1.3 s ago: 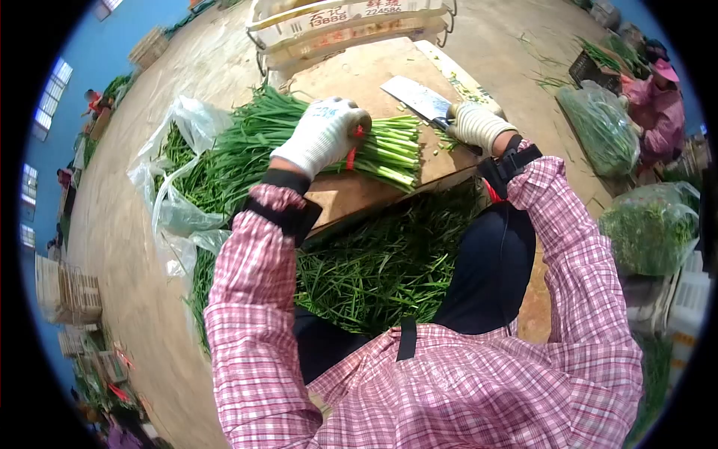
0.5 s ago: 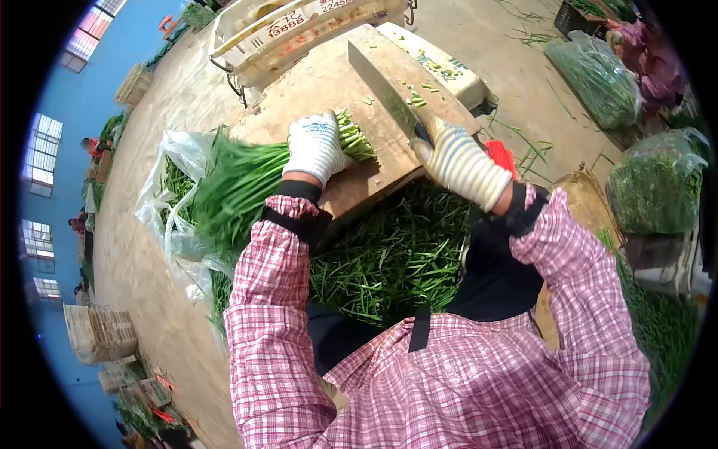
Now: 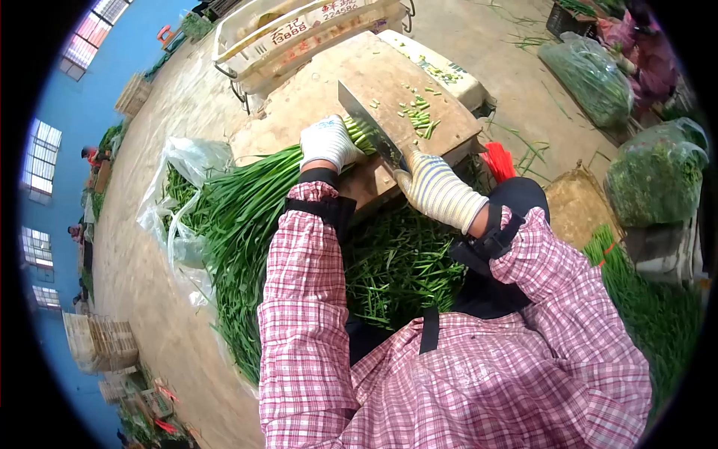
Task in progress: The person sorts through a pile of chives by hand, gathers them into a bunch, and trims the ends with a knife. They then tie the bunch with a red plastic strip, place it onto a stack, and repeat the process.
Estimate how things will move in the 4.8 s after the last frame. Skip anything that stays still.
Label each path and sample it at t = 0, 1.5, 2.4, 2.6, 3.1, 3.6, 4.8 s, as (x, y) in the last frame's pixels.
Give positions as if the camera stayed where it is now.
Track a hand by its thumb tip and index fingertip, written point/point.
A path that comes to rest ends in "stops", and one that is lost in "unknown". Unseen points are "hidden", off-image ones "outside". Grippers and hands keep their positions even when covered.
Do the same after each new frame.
chive bunch tied with red strip: (275, 177) (276, 175) (261, 181) (269, 181) (273, 193) (275, 190) (251, 195)
cleaver with black handle: (376, 132) (358, 116) (417, 111) (392, 114) (351, 127) (368, 132) (385, 112)
left hand: (369, 158)/(338, 129) (368, 160)/(336, 129) (349, 164)/(325, 114) (351, 177)/(326, 129) (347, 166)/(329, 142) (355, 175)/(331, 139) (316, 167)/(298, 150)
right hand: (396, 169)/(402, 152) (380, 136)/(385, 137) (437, 142)/(441, 134) (419, 150)/(425, 151) (362, 166)/(380, 159) (377, 158)/(389, 156) (344, 174)/(316, 128)

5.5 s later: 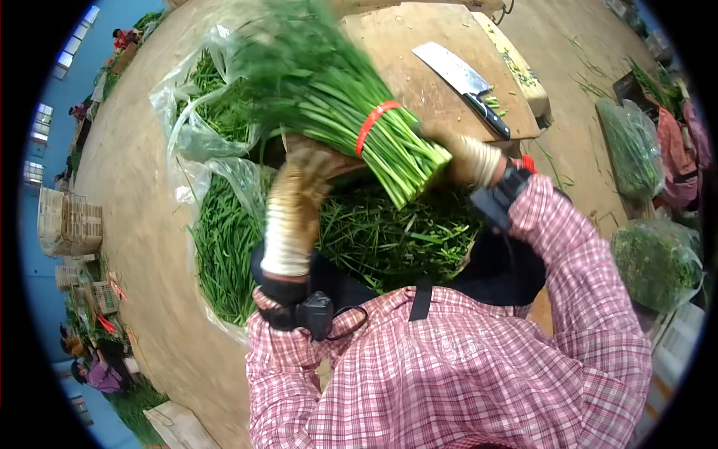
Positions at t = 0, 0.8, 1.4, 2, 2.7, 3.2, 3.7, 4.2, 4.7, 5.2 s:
chive bunch tied with red strip: (331, 95) (345, 162) (351, 170) (348, 168) (645, 198) (647, 364) (574, 350) (564, 346) (564, 349) (566, 341)
left hand: (286, 157)/(309, 147) (374, 193)/(394, 175) (414, 218)/(405, 199) (375, 202)/(383, 176) (549, 53)/outside (636, 167)/(643, 126) (485, 100)/(478, 85) (463, 130)/(451, 115) (413, 115)/(409, 101) (450, 129)/(442, 115)
right hand: (418, 119)/(387, 136) (448, 236)/(430, 207) (297, 112)/(288, 96) (443, 149)/(451, 124) (616, 272)/(662, 179) (637, 361)/(642, 347) (572, 342)/(570, 334) (547, 319)/(562, 324) (556, 326)/(567, 315) (561, 323)/(570, 312)

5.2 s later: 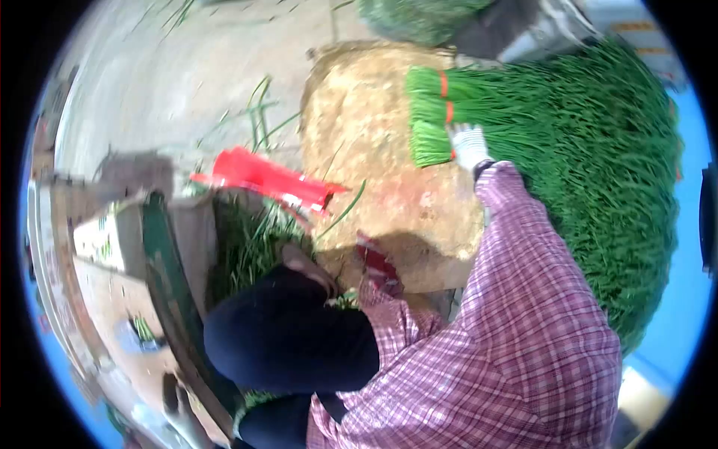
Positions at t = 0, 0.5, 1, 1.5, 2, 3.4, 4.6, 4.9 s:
cleaver with black handle: (139, 337) (139, 337) (139, 337) (139, 337) (139, 337) (121, 355) (113, 328) (116, 372)
left hand: (181, 386)/(171, 375) (200, 398)/(183, 383) (220, 398)/(203, 383) (227, 387)/(209, 371) (202, 371)/(187, 353) outside outside outside
right hand: (459, 143)/(449, 122) (352, 180)/(350, 172) (321, 225)/(328, 224) (321, 189)/(329, 190) (318, 193)/(322, 196) (143, 359)/(125, 344) (122, 305)/(110, 299) outside

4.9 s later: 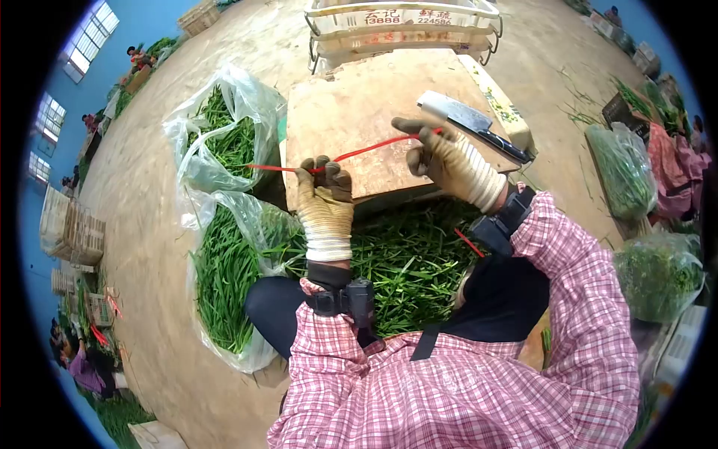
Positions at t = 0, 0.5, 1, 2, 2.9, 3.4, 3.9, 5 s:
red plastic strip: (342, 156) (369, 157) (366, 130) (370, 123) stops
clear plastic bag of chives: (232, 275) (232, 275) (232, 275) (232, 275) (238, 282) (237, 288) (220, 305) (214, 295)
loose handful of chives: hidden hidden hidden hidden hidden hidden (229, 328) (209, 331)
left hand: (294, 166)/(308, 157) (276, 167)/(288, 148) (326, 140)/(312, 125) (197, 254)/(190, 242) (224, 342)/(230, 348) (228, 366)/(229, 368) (246, 380)/(248, 380) (243, 379)/(235, 390)
right hand: (425, 129)/(399, 123) (434, 110)/(420, 114) (421, 116)/(413, 103) (517, 136)/(510, 119) (242, 234)/(244, 202) (249, 219)/(245, 197) (235, 349)/(217, 349) (220, 348)/(200, 346)

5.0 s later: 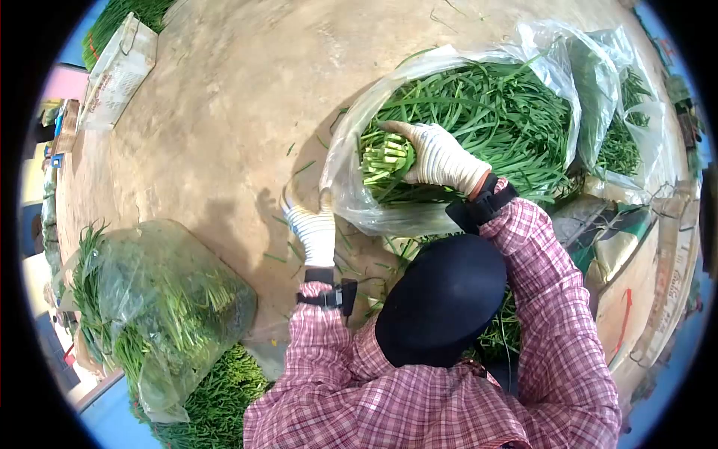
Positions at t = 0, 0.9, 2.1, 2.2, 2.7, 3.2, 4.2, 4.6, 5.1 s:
loose handful of chives: (432, 146) (426, 152) hidden (703, 216) hidden (620, 378) (515, 370) (500, 347) (491, 334)
left hand: (327, 187)/(297, 177) (381, 176)/(376, 155) (427, 202)/(407, 142) (425, 193)/(407, 143) unknown
right hand: (402, 169)/(384, 121) (405, 187)/(391, 138) unknown

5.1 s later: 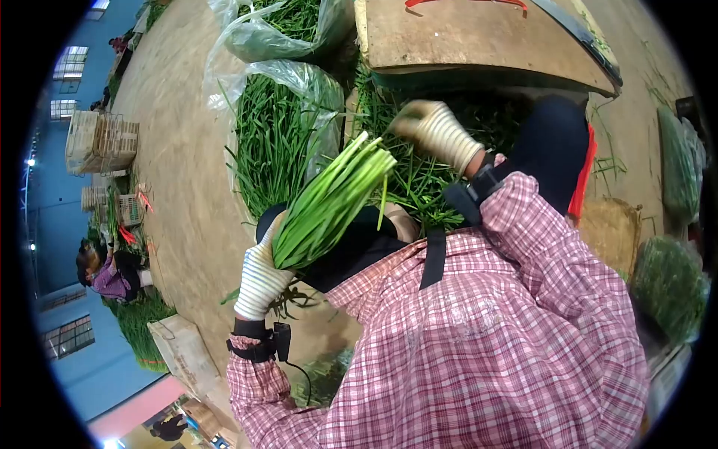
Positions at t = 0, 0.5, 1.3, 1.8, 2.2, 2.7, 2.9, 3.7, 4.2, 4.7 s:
loose handful of chives: (312, 222) (307, 219) (316, 221) (326, 222) (325, 232) (323, 235) (310, 235) (309, 234) (316, 234) (314, 209)
left hand: (304, 255)/(283, 208) (310, 260)/(294, 209) (311, 249)/(297, 204) (316, 250)/(306, 202) (319, 257)/(314, 208) (319, 261)/(315, 211) (303, 269)/(298, 223) (321, 252)/(324, 221) (329, 246)/(331, 216) (328, 246)/(325, 213)
right hand: (392, 123)/(399, 122) (397, 116)/(396, 118) (372, 165)/(364, 148) (380, 170)/(370, 163) (402, 187)/(381, 182) (407, 207)/(391, 196) (440, 168)/(434, 159) (362, 179)/(345, 173) (341, 174)/(339, 173) (357, 146)/(362, 145)

